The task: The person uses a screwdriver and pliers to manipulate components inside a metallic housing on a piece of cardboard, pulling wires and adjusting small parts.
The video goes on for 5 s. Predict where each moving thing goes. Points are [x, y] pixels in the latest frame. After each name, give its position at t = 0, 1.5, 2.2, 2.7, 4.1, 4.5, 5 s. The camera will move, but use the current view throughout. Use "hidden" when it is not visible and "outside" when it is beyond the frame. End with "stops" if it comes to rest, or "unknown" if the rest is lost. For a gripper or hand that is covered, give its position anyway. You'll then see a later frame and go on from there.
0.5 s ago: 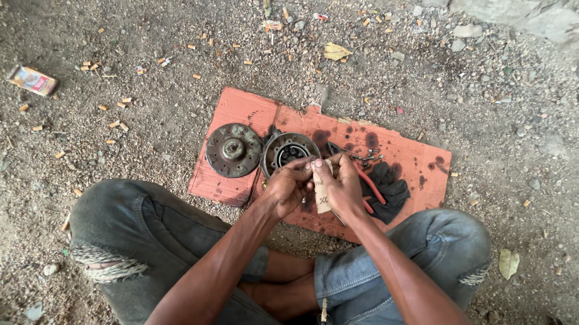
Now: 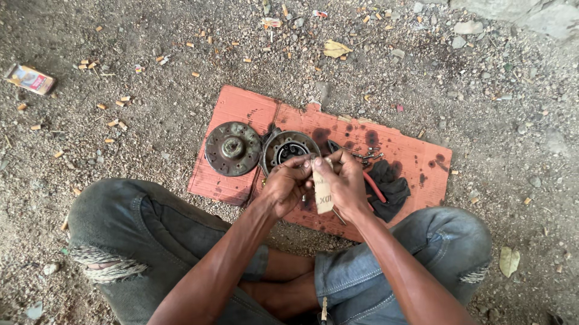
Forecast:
beige sandpaper strip: [323, 190] [328, 193] [332, 197] [332, 196] [328, 187] stops

